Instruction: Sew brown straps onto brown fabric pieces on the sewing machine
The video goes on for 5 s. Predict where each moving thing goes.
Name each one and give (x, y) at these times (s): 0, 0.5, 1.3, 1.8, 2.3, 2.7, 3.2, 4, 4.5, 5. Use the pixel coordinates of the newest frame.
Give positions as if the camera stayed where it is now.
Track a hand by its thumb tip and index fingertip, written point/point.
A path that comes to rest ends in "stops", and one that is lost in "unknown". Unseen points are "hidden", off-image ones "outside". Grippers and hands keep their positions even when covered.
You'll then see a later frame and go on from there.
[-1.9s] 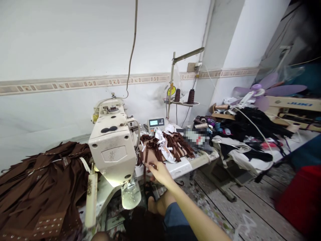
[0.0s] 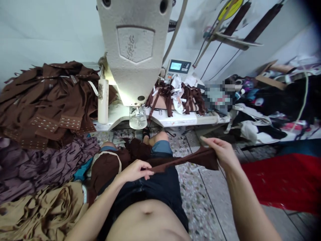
brown fabric piece with attached strap: (187, 161) (143, 165) (162, 175) (168, 172) (163, 178) (161, 178) (162, 177) (165, 171) (160, 182) (157, 190)
left hand: (157, 174)/(153, 178) (141, 153)/(141, 146) (152, 181)/(142, 188) unknown
right hand: (201, 141)/(202, 144) (147, 165)/(149, 171) (178, 128)/(174, 131) (182, 116)/(176, 119) (188, 117)/(180, 121) (191, 118)/(185, 121) (189, 121)/(183, 124) (297, 103)/(288, 108) (200, 163)/(207, 171) (152, 168)/(154, 168)

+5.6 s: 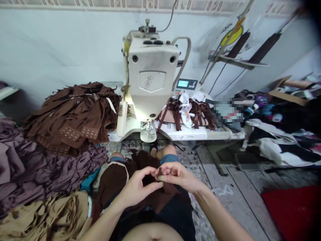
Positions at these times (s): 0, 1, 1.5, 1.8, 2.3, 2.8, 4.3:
brown fabric piece with attached strap: (160, 192) (153, 155) (159, 157) (158, 157) (159, 160) (159, 162) (153, 148)
left hand: (159, 183)/(158, 177) (142, 146)/(149, 138) (150, 151)/(153, 142) (153, 150)/(155, 140) (152, 149)/(155, 139) (155, 148)/(156, 138) (166, 162)/(160, 152)
right hand: (160, 178)/(158, 177) (150, 130)/(151, 136) (156, 141)/(148, 136) (158, 139)/(151, 134) (153, 131)/(152, 136) (161, 138)/(155, 146) (172, 191)/(180, 197)

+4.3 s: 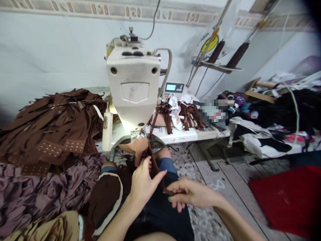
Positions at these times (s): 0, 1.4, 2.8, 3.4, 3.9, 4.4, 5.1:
brown fabric piece with attached strap: (145, 157) (152, 218) (145, 185) (145, 198) (156, 199) (159, 207) (157, 207)
left hand: (160, 171)/(153, 160) (141, 198)/(146, 204) (63, 167)/(64, 158) (132, 187)/(137, 184) (141, 202)/(144, 197) (151, 207)/(151, 194) (147, 206)/(148, 202)
right hand: (168, 204)/(176, 209) (145, 188)/(137, 195) (177, 162)/(176, 168) (152, 190)/(152, 191) (153, 193)/(145, 180) (151, 201)/(147, 196) (155, 203)/(152, 204)

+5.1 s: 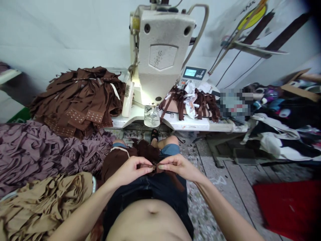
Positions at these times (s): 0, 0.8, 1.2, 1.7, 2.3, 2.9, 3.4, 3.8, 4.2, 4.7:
brown fabric piece with attached strap: (161, 173) (161, 174) (161, 175) (155, 179) (156, 178) (173, 163) (181, 163) (170, 165) (167, 169) (149, 166)
left hand: (153, 170)/(154, 169) (153, 176)/(155, 175) (154, 174)/(154, 176) (150, 180)/(153, 184) (152, 176)/(154, 177) (145, 146)/(145, 143) (165, 165)/(164, 159) (164, 169)/(160, 169) (158, 165)/(155, 167) (143, 163)/(140, 163)
right hand: (161, 168)/(157, 170) (159, 171)/(154, 173) (158, 174)/(156, 178) (157, 180)/(158, 188) (155, 184)/(156, 187) (197, 159)/(195, 167) (218, 159)/(216, 166) (195, 169)/(199, 172) (170, 161)/(173, 167) (150, 167)/(153, 168)

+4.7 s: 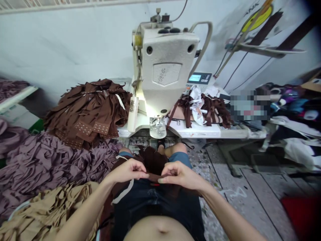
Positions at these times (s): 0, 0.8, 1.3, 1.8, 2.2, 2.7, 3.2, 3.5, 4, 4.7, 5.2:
brown fabric piece with attached strap: (156, 181) (161, 178) (164, 159) (164, 158) (162, 159) (165, 156) (167, 155) (162, 153) (159, 148) (159, 148) (161, 158)
narrow brown strap: (172, 113) (172, 113) (172, 113) (172, 113) (172, 113) (172, 113) (172, 113) (170, 113) (182, 160) (178, 159) (166, 155)
left hand: (150, 178)/(146, 177) (158, 167)/(159, 167) (157, 150)/(166, 141) (161, 144)/(166, 130) (163, 142)/(168, 129) (159, 143)/(163, 128) (152, 147)/(160, 135) (150, 145)/(158, 136) (181, 169)/(182, 149) (168, 169)/(170, 167) (160, 142)/(163, 133)
right hand: (157, 182)/(161, 182) (157, 163)/(159, 164) (159, 131)/(164, 135) (169, 138)/(162, 142) (172, 144)/(160, 148) (172, 137)/(166, 145) (174, 129)/(172, 129) (169, 125)/(164, 120) (187, 160)/(190, 160) (178, 146)/(180, 153) (164, 161)/(167, 165)

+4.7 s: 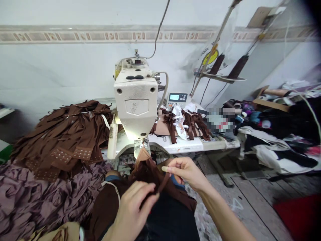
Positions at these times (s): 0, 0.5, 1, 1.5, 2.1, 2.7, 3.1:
brown fabric piece with attached strap: (145, 173) (147, 183) (149, 184) (148, 186) (150, 186) (140, 184) (140, 193)
narrow brown strap: (164, 182) (149, 180) (143, 162) (146, 160) (144, 161) (143, 159) (143, 172)
left hand: (154, 196)/(157, 193) (145, 165)/(147, 155) (145, 167)/(147, 158) (143, 163)/(149, 153) (143, 163)/(146, 152) (137, 156)/(135, 166) (141, 172)/(140, 173)
right hand: (163, 168)/(167, 174) (150, 187)/(155, 191) (142, 148)/(146, 152) (152, 162)/(152, 172) (154, 159)/(155, 172) (141, 169)/(150, 176) (144, 182)/(157, 179)

